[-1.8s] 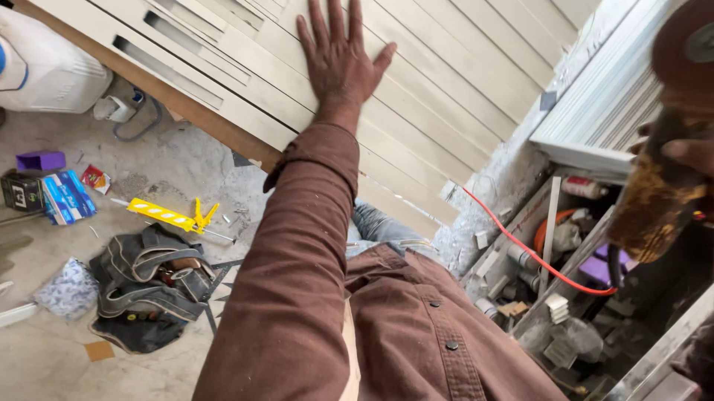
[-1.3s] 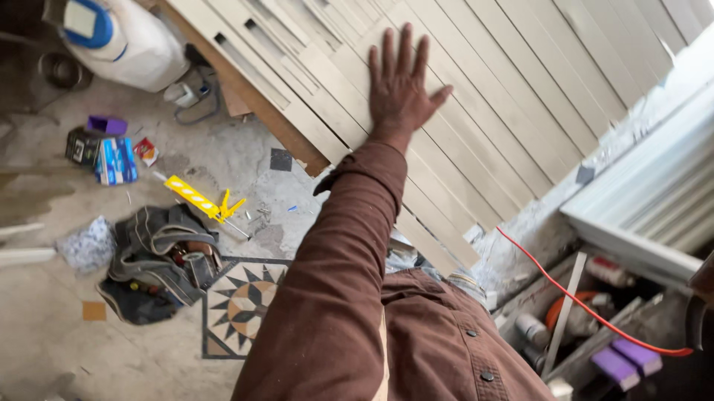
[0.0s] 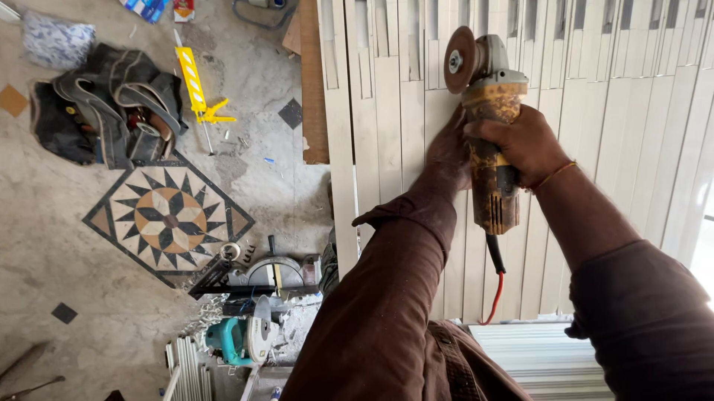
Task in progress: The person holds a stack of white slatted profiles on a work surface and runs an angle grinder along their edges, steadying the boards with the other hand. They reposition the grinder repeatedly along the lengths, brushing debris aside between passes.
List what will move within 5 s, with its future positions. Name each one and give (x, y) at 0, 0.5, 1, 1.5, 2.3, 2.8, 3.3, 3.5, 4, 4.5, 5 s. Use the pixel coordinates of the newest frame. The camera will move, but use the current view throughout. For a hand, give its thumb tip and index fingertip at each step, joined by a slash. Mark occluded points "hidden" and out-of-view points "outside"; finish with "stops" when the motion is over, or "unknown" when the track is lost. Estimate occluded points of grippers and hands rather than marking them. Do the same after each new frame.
left hand: (473, 102)/(484, 116) (460, 100)/(492, 94) (464, 105)/(492, 105) (469, 103)/(499, 105) (464, 109)/(498, 109) (463, 110)/(499, 107) (462, 106)/(498, 108) (460, 104)/(498, 104) (462, 104)/(499, 105) (465, 110)/(500, 108) (467, 106)/(505, 105)
right hand: (474, 129)/(473, 124) (462, 119)/(467, 124) stops

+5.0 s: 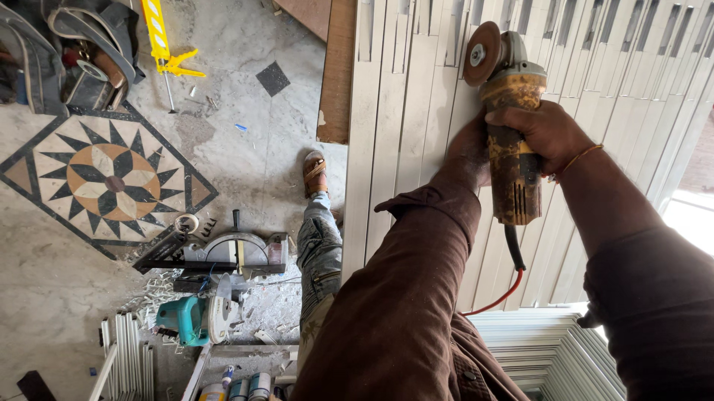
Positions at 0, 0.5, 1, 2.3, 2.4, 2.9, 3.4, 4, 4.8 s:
worn yellow angle grinder: (513, 125) (513, 118) (514, 110) (527, 102) (530, 111) (523, 131) stops
left hand: (484, 101)/(519, 106) (488, 103)/(521, 100) (486, 103)/(519, 98) (511, 162)/(522, 123) (515, 162)/(528, 119) (505, 149)/(510, 120) (487, 101)/(521, 93) (486, 101)/(524, 104) (488, 102)/(521, 102)
right hand: (495, 117)/(495, 121) (496, 110)/(496, 112) (498, 103)/(499, 108) (514, 96)/(510, 99) (519, 103)/(514, 104) (508, 123)/(506, 124) stops

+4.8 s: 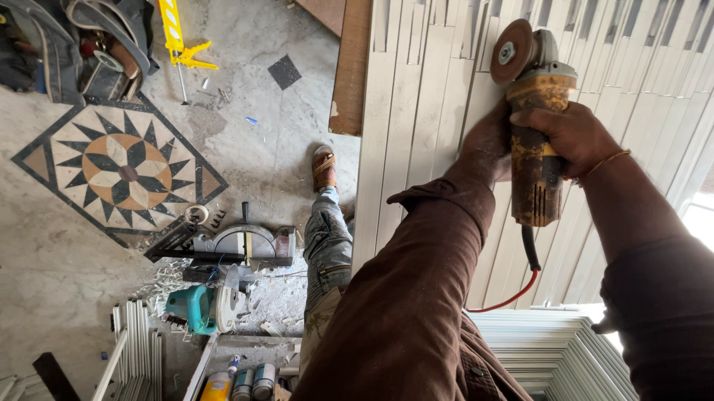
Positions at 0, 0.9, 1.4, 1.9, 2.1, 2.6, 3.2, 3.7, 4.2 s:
worn yellow angle grinder: (537, 125) (537, 124) (539, 116) (540, 109) (541, 105) (542, 98) (542, 100) (545, 97) (622, 220)
left hand: (503, 96)/(537, 97) (502, 93)/(541, 86) (528, 149)/(539, 120) (524, 158)/(535, 125) (529, 156)/(542, 120) (528, 153)/(541, 115) (531, 154)/(543, 115) (529, 155)/(542, 113) (540, 178)/(556, 113)
right hand: (521, 116)/(519, 118) (522, 117)/(520, 117) (524, 107)/(521, 108) (523, 103)/(524, 106) (524, 99)/(525, 103) (525, 93)/(528, 99) (524, 95)/(528, 99) (532, 91)/(529, 94) (626, 217)/(602, 206)

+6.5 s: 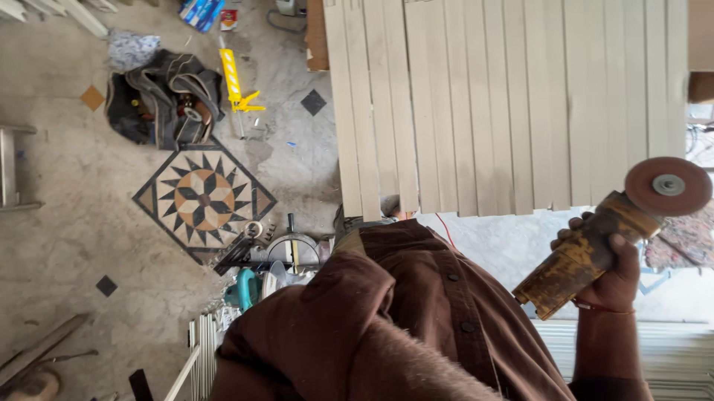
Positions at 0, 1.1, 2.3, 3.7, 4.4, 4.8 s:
worn yellow angle grinder: (602, 239) (605, 231) (519, 4) (488, 10) (491, 14) (490, 17)
left hand: outside outside/(685, 341) (488, 102)/(501, 63) (499, 70)/(504, 41) (500, 74)/(504, 47) (497, 80)/(502, 47)
right hand: (616, 242)/(591, 228) (616, 237)/(591, 222) outside/(502, 1) (473, 8)/(477, 16) (476, 12)/(481, 19) (476, 14)/(480, 21)

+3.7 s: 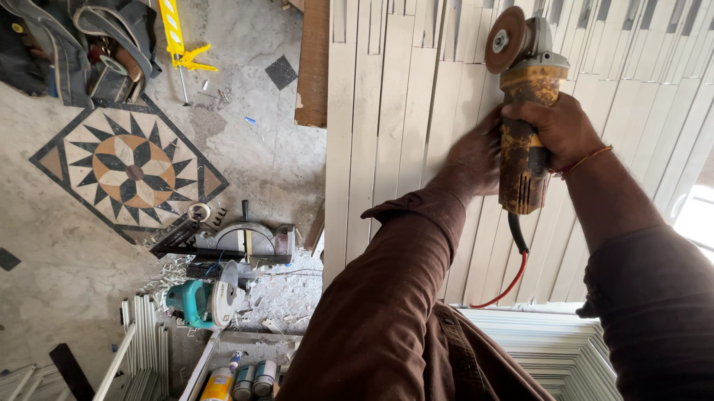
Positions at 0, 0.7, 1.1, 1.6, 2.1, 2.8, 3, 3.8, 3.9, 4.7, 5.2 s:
worn yellow angle grinder: (527, 114) (528, 117) (525, 117) (525, 117) (525, 121) (533, 107) (532, 104) (535, 96) (536, 95) (550, 75) (526, 119)
left hand: (516, 174)/(529, 138) (516, 177)/(527, 143) (511, 183)/(526, 143) (511, 180)/(525, 143) (513, 179)/(523, 145) (521, 196)/(528, 137) (521, 196)/(533, 134) (523, 194)/(537, 137) (524, 193)/(539, 136) (521, 194)/(533, 134) (515, 177)/(524, 144)
right hand: (512, 109)/(510, 108) (513, 112)/(513, 111) (512, 113)/(511, 112) (510, 112)/(510, 111) (510, 115)/(510, 115) (517, 102)/(518, 104) (517, 101)/(518, 102) (521, 91)/(520, 92) (522, 91)/(520, 92) (534, 72)/(532, 65) (511, 112)/(510, 112)

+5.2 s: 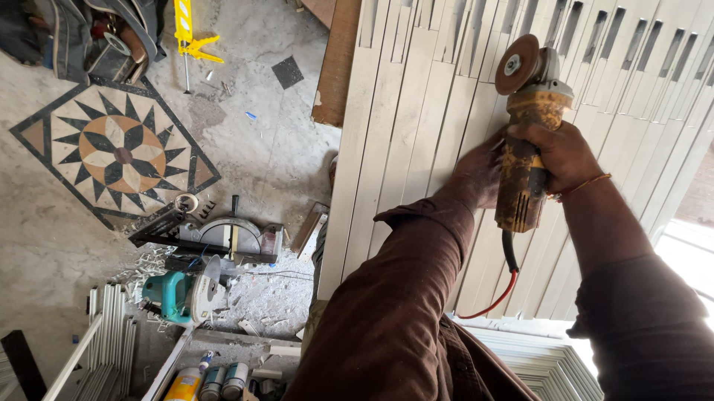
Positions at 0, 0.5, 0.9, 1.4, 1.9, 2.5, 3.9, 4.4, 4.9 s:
worn yellow angle grinder: (530, 138) (524, 140) (525, 142) (526, 140) (527, 140) (528, 133) (535, 120) (538, 114) (583, 131)
left hand: (513, 193)/(523, 163) (508, 186)/(515, 161) (509, 190)/(517, 166) (507, 192)/(516, 167) (510, 196)/(520, 169) (513, 193)/(524, 165) (527, 205)/(539, 161) (528, 203)/(542, 153) (523, 212)/(546, 158)
right hand: (517, 130)/(515, 130) (511, 131)/(509, 132) (512, 133)/(511, 133) (512, 132)/(511, 131) (513, 132)/(513, 135) (516, 124)/(515, 126) (521, 114)/(521, 114) (526, 109)/(524, 109) (574, 127)/(567, 117)

